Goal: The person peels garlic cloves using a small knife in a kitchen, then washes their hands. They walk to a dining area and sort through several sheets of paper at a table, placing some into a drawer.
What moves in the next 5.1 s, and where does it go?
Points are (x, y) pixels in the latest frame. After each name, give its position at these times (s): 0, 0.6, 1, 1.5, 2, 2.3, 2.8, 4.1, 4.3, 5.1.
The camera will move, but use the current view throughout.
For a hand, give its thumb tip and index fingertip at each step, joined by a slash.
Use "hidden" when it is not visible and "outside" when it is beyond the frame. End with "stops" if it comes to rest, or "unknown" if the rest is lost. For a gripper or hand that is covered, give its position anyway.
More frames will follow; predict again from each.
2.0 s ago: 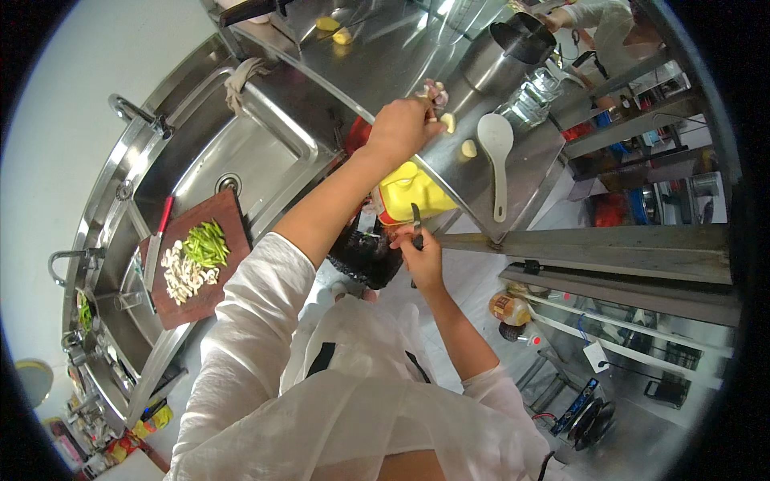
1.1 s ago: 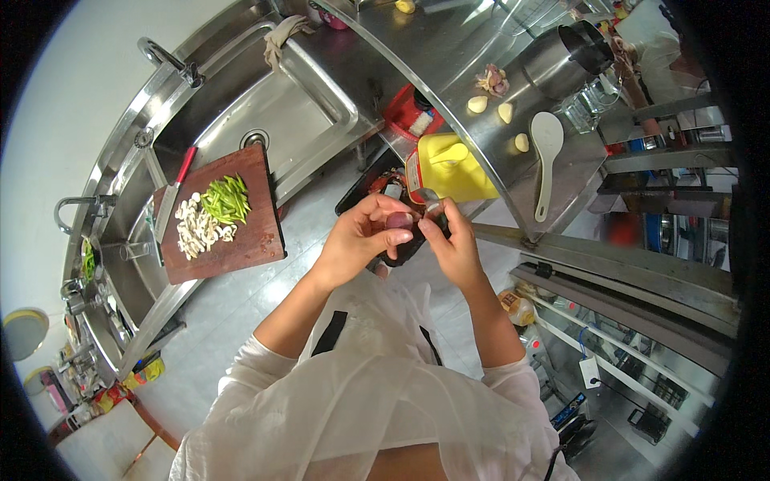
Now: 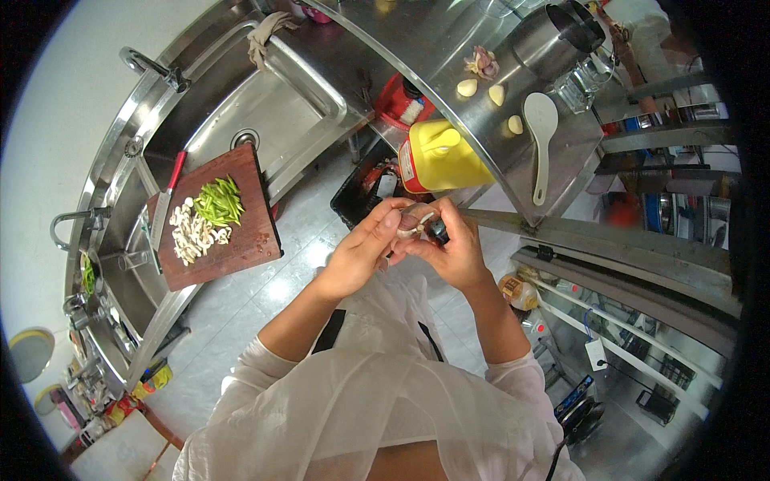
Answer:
garlic clove: (408, 224) (412, 230) (420, 241) (420, 227) (429, 242) (430, 234) (422, 209) (406, 230) (403, 233) (416, 233)
small knife with dark handle: (433, 227) (433, 232) (436, 243) (448, 227) (450, 236) (449, 231) (433, 237) (425, 221) (422, 223) (427, 212)
left hand: (390, 213)/(413, 208) (395, 219)/(420, 215) (403, 234)/(429, 229) (419, 235)/(435, 208) (431, 257)/(441, 216) (432, 249)/(441, 211) (398, 204)/(423, 195) (414, 247)/(418, 214) (410, 250)/(414, 217) (422, 250)/(420, 216)
right hand: (401, 244)/(426, 223) (398, 255)/(433, 227) (402, 264)/(435, 234) (412, 239)/(445, 223) (418, 259)/(448, 229) (420, 248)/(445, 231) (411, 249)/(441, 234) (408, 234)/(429, 229) (407, 236)/(430, 232) (428, 219)/(423, 226)

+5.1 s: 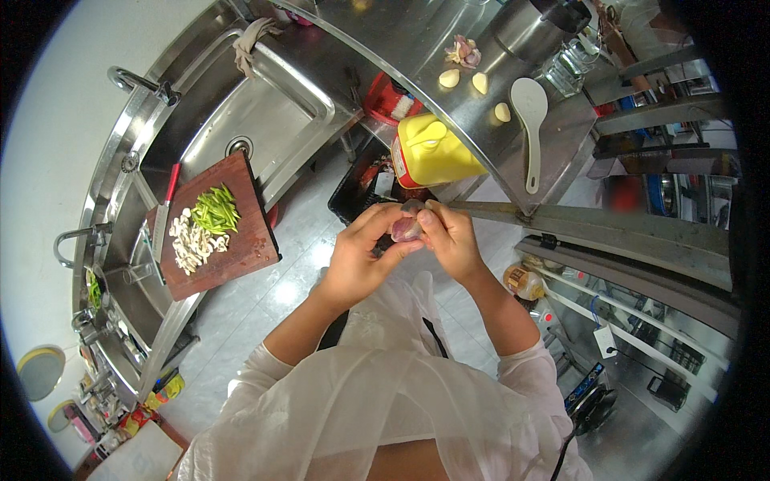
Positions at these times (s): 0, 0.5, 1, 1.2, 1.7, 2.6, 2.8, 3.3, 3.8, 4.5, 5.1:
garlic clove: (405, 230) (387, 200) (392, 207) (394, 211) (395, 215) (402, 208) (401, 204) (388, 186) (399, 208) (402, 197) (405, 202)
small knife with dark handle: (416, 208) (413, 230) (443, 201) (438, 208) (435, 211) (433, 205) (436, 202) (445, 191) (433, 209) (441, 201) (437, 203)
left hand: (413, 246)/(408, 213) (398, 212)/(393, 187) (395, 218)/(397, 196) (399, 224)/(399, 199) (397, 231)/(400, 205) (397, 206)/(411, 199) (388, 197)/(410, 198) (376, 189)/(394, 166) (393, 203)/(407, 183) (399, 211)/(403, 186) (405, 213)/(412, 186)
right hand: (417, 215)/(413, 222) (410, 229)/(417, 232) (419, 209)/(423, 194) (413, 218)/(413, 209) (411, 219)/(410, 219) (418, 213)/(419, 205) (424, 210)/(426, 208) (416, 198)/(425, 196) (415, 207)/(419, 192) (413, 208)/(413, 203) (410, 207)/(416, 199)

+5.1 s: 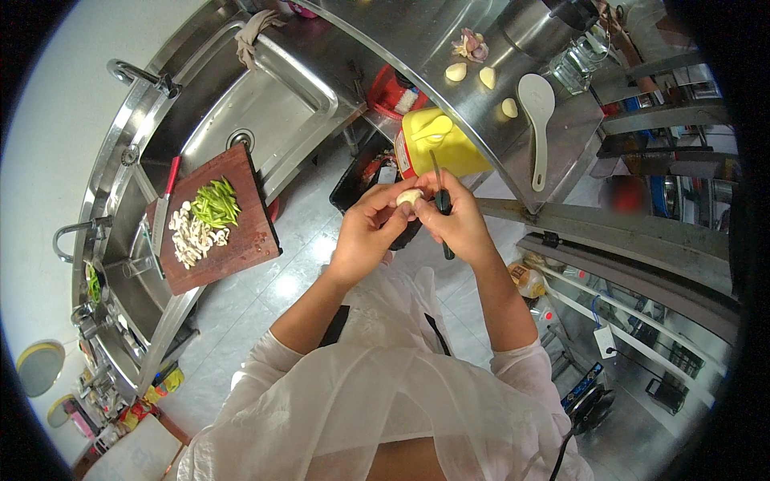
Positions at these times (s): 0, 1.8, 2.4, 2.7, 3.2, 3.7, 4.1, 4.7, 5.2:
garlic clove: (409, 197) (393, 183) (398, 197) (400, 194) (404, 200) (498, 150) (490, 105) (499, 130) (499, 130)
small knife with dark handle: (442, 198) (460, 190) (439, 196) (454, 197) (440, 200) (446, 222) (448, 235) (419, 187) (519, 160)
left hand: (409, 208)/(416, 181) (375, 176)/(401, 173) (386, 189)/(398, 188) (386, 190)/(402, 189) (389, 194)/(405, 193) (493, 158)/(500, 129) (489, 120)/(484, 93) (299, 160)/(295, 148) (315, 157)/(317, 147)
right hand: (414, 202)/(420, 194) (432, 190)/(439, 185) (412, 201)/(419, 190) (422, 197)/(424, 187) (422, 202)/(429, 193) (420, 199)/(426, 194) (417, 202)/(427, 200) (409, 196)/(417, 185) (497, 145)/(529, 142)

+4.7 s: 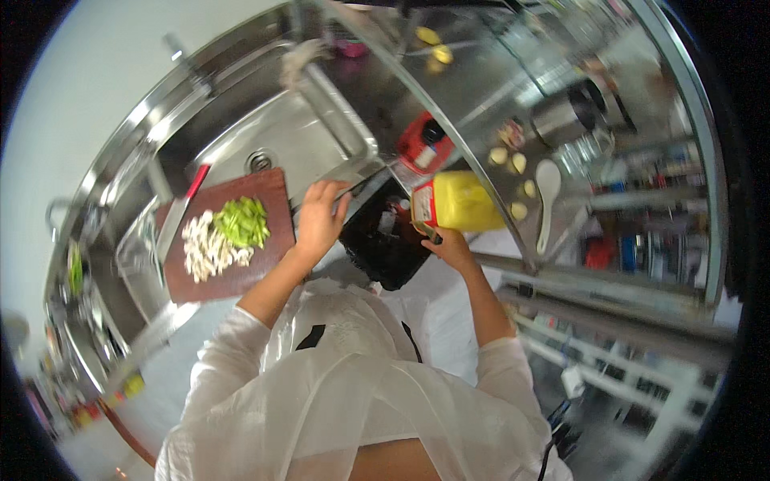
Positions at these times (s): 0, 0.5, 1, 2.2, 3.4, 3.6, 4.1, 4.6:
small knife with dark handle: (434, 237) (529, 226) (553, 171) (241, 119) (244, 118) (243, 124) (214, 143) (239, 114)
left hand: (351, 198)/(350, 187) (366, 198)/(370, 190) (280, 170)/(277, 160) (226, 121)/(237, 117) (231, 117)/(242, 117) (230, 119)/(239, 115) (210, 134)/(214, 133) (227, 115)/(238, 107)
right hand: (426, 244)/(432, 235) (515, 213)/(537, 212) (543, 165)/(561, 169) (232, 108)/(232, 115) (248, 121)/(249, 107) (244, 117)/(246, 113) (230, 103)/(229, 114) (245, 111)/(247, 106)

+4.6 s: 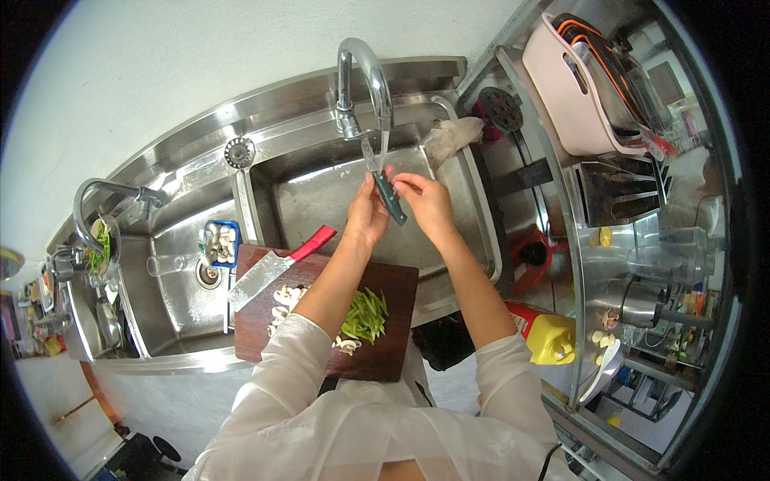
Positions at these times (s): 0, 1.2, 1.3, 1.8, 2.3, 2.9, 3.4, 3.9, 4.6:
small knife with dark handle: (381, 179) (390, 186) (391, 186) (408, 190) (421, 201) (387, 187) (409, 191) (520, 277) hidden
left hand: (367, 175)/(381, 169) (387, 180)/(385, 186) (386, 177)/(382, 185) (338, 160)/(366, 163) (353, 148)/(366, 160) (358, 168)/(363, 172) (364, 167)/(375, 166) (381, 156)/(385, 158) (347, 148)/(374, 149)
right hand: (396, 187)/(397, 177) (409, 203)/(415, 192) (407, 201)/(413, 193) (421, 205)/(423, 200) (431, 205)/(409, 212) (396, 185)/(391, 201) (415, 209)/(426, 206) (528, 274)/(521, 277) (418, 181)/(398, 182)

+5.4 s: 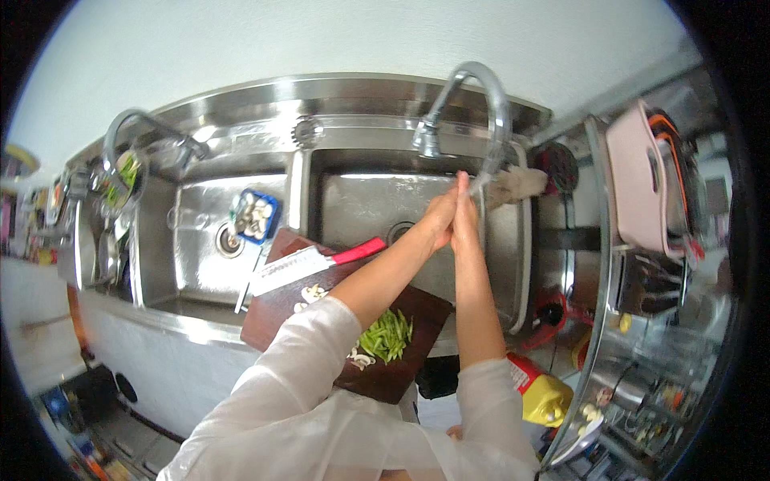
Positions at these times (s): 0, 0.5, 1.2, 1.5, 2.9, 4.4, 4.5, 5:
left hand: (450, 171)/(463, 186) (436, 186)/(448, 181) (384, 144)/(388, 150) (367, 126)/(396, 137) (412, 127)/(441, 153) (211, 432)/(199, 417) (214, 450)/(205, 440) (182, 471)/(176, 463)
right hand: (460, 176)/(443, 181) (458, 183)/(448, 182) (454, 142)/(453, 141) (460, 126)/(455, 125) (472, 189)/(456, 179) (313, 274)/(311, 242) (255, 320)/(252, 291) (127, 425)/(126, 413)

